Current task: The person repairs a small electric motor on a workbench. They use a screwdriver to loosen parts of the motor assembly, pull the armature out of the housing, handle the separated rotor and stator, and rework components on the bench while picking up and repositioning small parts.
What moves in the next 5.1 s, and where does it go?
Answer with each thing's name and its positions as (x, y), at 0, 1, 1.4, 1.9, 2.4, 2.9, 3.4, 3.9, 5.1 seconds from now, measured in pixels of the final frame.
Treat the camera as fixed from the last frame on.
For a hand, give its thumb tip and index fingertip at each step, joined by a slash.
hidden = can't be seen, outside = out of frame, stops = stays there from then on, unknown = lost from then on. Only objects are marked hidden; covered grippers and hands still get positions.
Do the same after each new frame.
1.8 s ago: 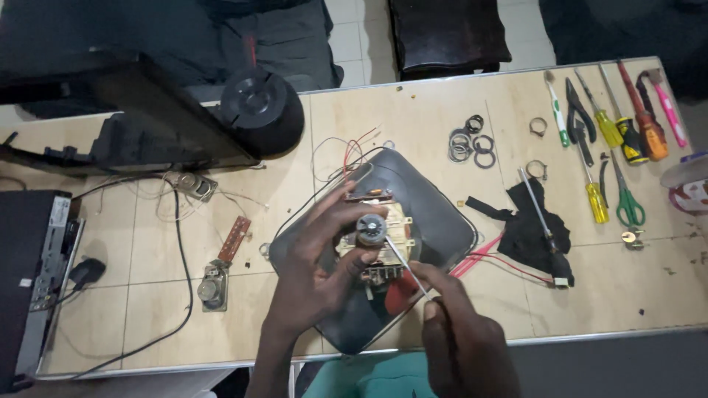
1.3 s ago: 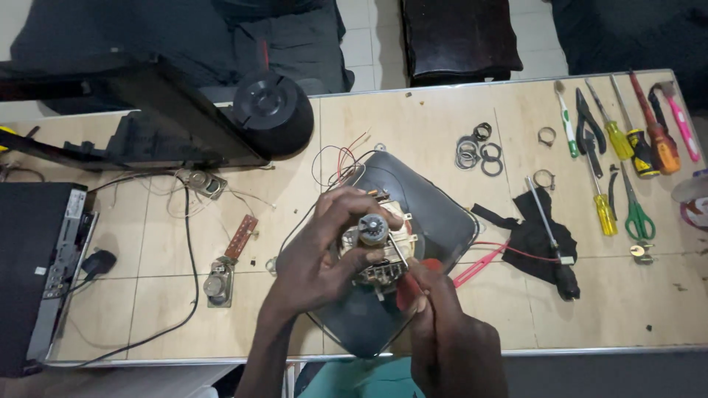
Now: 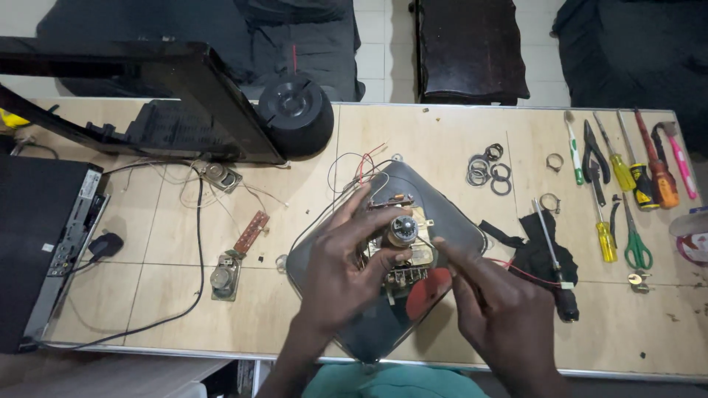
small CRT picture tube with yoke: (387, 256) (386, 265) (393, 261) (418, 262) (432, 261) (441, 258) (440, 256) (456, 255) (450, 258)
thin screwdriver with pale handle: (448, 258) (446, 260) (454, 271) (447, 281) (458, 289) (475, 279) (478, 283) (481, 276) (447, 234)
left hand: (406, 247)/(407, 211) (401, 254)/(414, 226) (404, 261)/(418, 232) (412, 258)/(404, 225) (390, 255)/(397, 227) (399, 258)/(395, 232) (419, 262)/(399, 228) (421, 267)/(411, 221) (419, 255)/(424, 237)
right hand: (459, 273)/(441, 242) (465, 284)/(436, 247) (468, 297)/(449, 262) (453, 300)/(440, 270) (464, 301)/(449, 274) (478, 295)/(465, 266) (483, 294)/(466, 269) (478, 288)/(464, 257) (445, 235)/(443, 228)

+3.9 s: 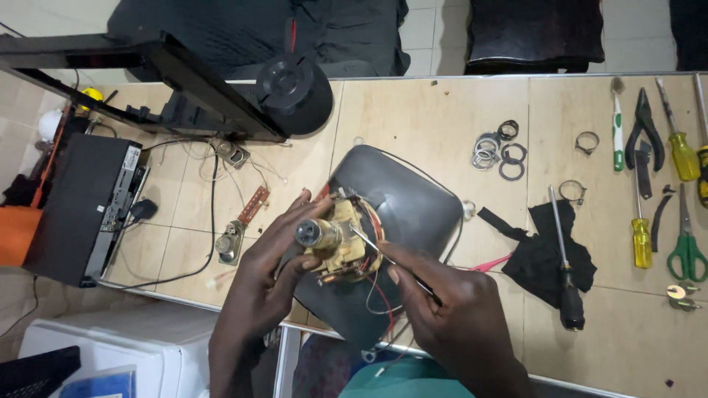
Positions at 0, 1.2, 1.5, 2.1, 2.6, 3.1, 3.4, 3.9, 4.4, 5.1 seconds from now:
small CRT picture tube with yoke: (365, 241) (362, 244) (365, 244) (353, 235) (361, 241) (358, 232) (359, 233) (347, 242) (321, 253) (323, 251)
thin screwdriver with pale handle: (398, 265) (368, 218) (366, 218) (367, 248) (381, 250) (361, 259) (356, 253) (366, 256) (410, 253) (405, 206)
left hand: (313, 250)/(327, 203) (323, 238)/(341, 220) (322, 245)/(348, 219) (313, 234)/(341, 213) (320, 237)/(338, 214) (314, 234)/(332, 210) (311, 233)/(328, 208) (310, 237)/(332, 208) (271, 222)/(296, 199) (362, 278)/(307, 214)
right hand: (393, 278)/(383, 244) (368, 220)/(361, 212) (368, 212)/(360, 219) (373, 232)/(362, 246) (388, 266)/(378, 248) (368, 291)/(354, 254) (365, 286)/(353, 249) (370, 280)/(358, 250) (375, 257)/(386, 239) (372, 222)/(375, 224)

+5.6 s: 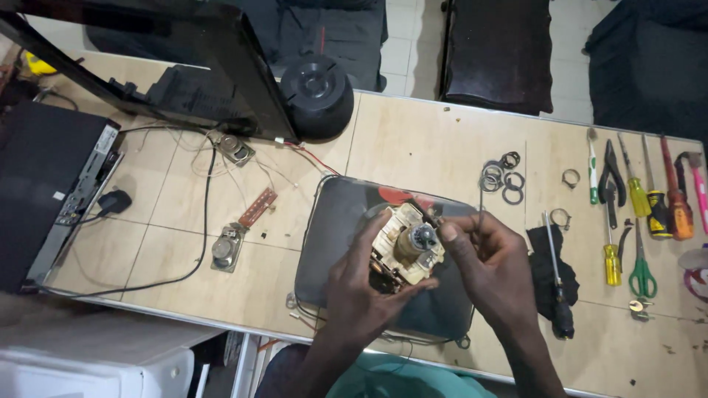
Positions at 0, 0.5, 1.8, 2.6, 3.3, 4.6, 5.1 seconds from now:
small CRT picture tube with yoke: (389, 255) (386, 257) (387, 260) (378, 256) (360, 257) (364, 264) (379, 263)
thin screwdriver with pale handle: (480, 221) (469, 228) (470, 225) (477, 229) (486, 225) (473, 234) (463, 213)
left hand: (436, 284)/(385, 214) (431, 292)/(383, 219) (426, 303)/(384, 228) (424, 295)/(387, 226) (406, 296)/(374, 219) (423, 305)/(376, 228) (436, 295)/(375, 233)
right hand: (447, 229)/(442, 232) (447, 238)/(452, 254) (441, 242)/(450, 263) (448, 245)/(452, 261) (458, 247)/(464, 267) (445, 245)/(448, 261) (437, 230)/(449, 253)

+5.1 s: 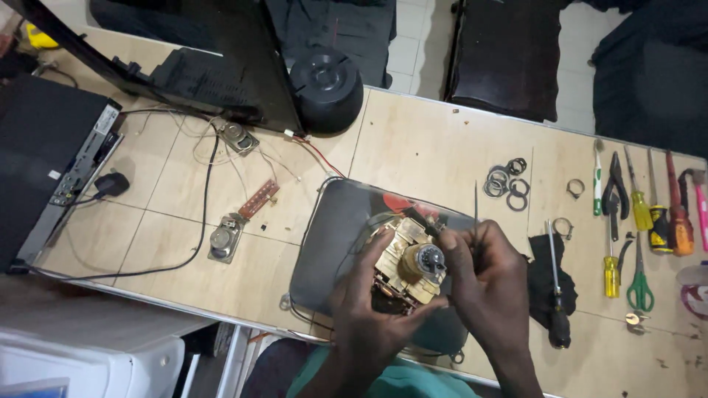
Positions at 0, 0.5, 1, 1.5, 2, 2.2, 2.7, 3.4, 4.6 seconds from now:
small CRT picture tube with yoke: (387, 265) (390, 267) (386, 278) (377, 280) (378, 283) (387, 284) (432, 282) (450, 270) (446, 269)
thin screwdriver with pale handle: (476, 219) (480, 221) (425, 246) (423, 248) (432, 231) (468, 260) (463, 276) (454, 262) (454, 265)
left hand: (445, 302)/(385, 235) (437, 305)/(393, 224) (428, 307)/(391, 222) (423, 281)/(374, 239) (427, 306)/(397, 223) (433, 309)/(406, 245) (426, 287)/(440, 237) (436, 274)/(447, 242) (434, 277)/(443, 244)
right hand: (448, 235)/(458, 258) (450, 247)/(463, 269) (423, 275)/(410, 254) (411, 267)/(411, 232) (418, 281)/(414, 235) (494, 274)/(465, 259) (482, 275)/(455, 265) (465, 259)/(450, 258) (472, 252)/(454, 260)

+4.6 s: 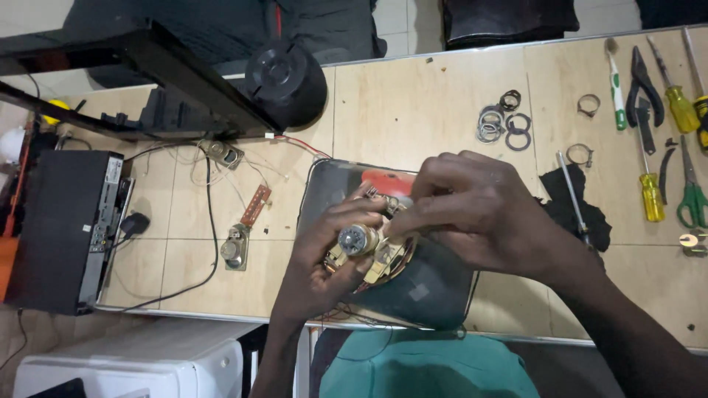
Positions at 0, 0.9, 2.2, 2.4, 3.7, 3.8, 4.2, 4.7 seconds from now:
small CRT picture tube with yoke: (384, 243) (375, 242) (357, 238) (358, 240) (360, 239) (354, 239) (363, 234) (388, 221)
thin screwdriver with pale handle: (389, 238) (378, 247) (383, 248) (381, 248) (372, 243) (374, 244) (435, 234) (395, 252)
left hand: (372, 254)/(378, 217) (369, 254)/(374, 220) (364, 252)/(372, 222) (365, 251)/(372, 222) (359, 260)/(370, 220) (347, 264)/(373, 219) (362, 254)/(375, 215) (381, 244)/(378, 223)
right hand: (409, 219)/(386, 233) (394, 243)/(373, 242) (415, 236)/(380, 236) (405, 226)/(378, 242) (375, 241)/(379, 239) (378, 244)/(379, 239) (421, 228)/(409, 214) (422, 305)/(390, 247)

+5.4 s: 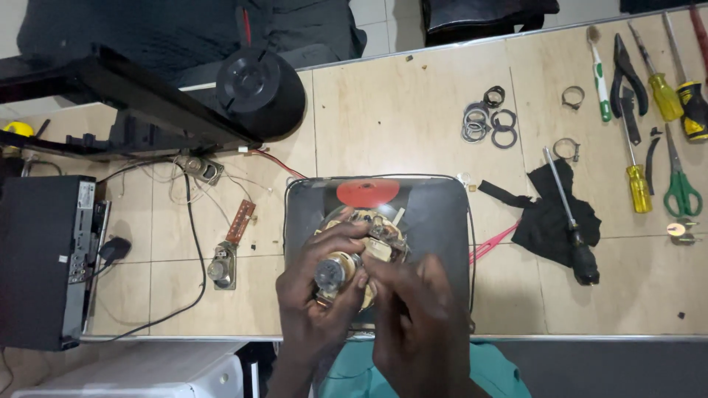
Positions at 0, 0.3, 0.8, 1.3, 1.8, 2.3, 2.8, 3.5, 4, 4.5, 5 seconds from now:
small CRT picture tube with yoke: (371, 256) (370, 258) (368, 256) (323, 260) (263, 262) (291, 244) (369, 224) (365, 215) (363, 212) (361, 207) (350, 206)
thin screwdriver with pale handle: (370, 268) (380, 268) (377, 266) (399, 265) (384, 246) (388, 259) (388, 274) (384, 255) (388, 273) (382, 260) (372, 245)
left hand: (363, 271)/(360, 248) (369, 276)/(367, 247) (370, 279)/(365, 247) (355, 279)/(336, 245) (318, 291)/(309, 252) (333, 293)/(343, 247) (327, 284)/(352, 253) (332, 280)/(352, 256) (328, 280)/(345, 249) (298, 270)/(337, 238) (322, 269)/(344, 228)
right hand: (383, 283)/(367, 266) (385, 283)/(373, 257) (392, 272)/(370, 268) (387, 258)/(386, 259) (391, 254)/(384, 244) (405, 261)/(380, 252) (411, 278)/(377, 263) (379, 257)/(363, 257) (398, 283)/(367, 259) (390, 255)/(372, 249) (375, 248)/(371, 250)

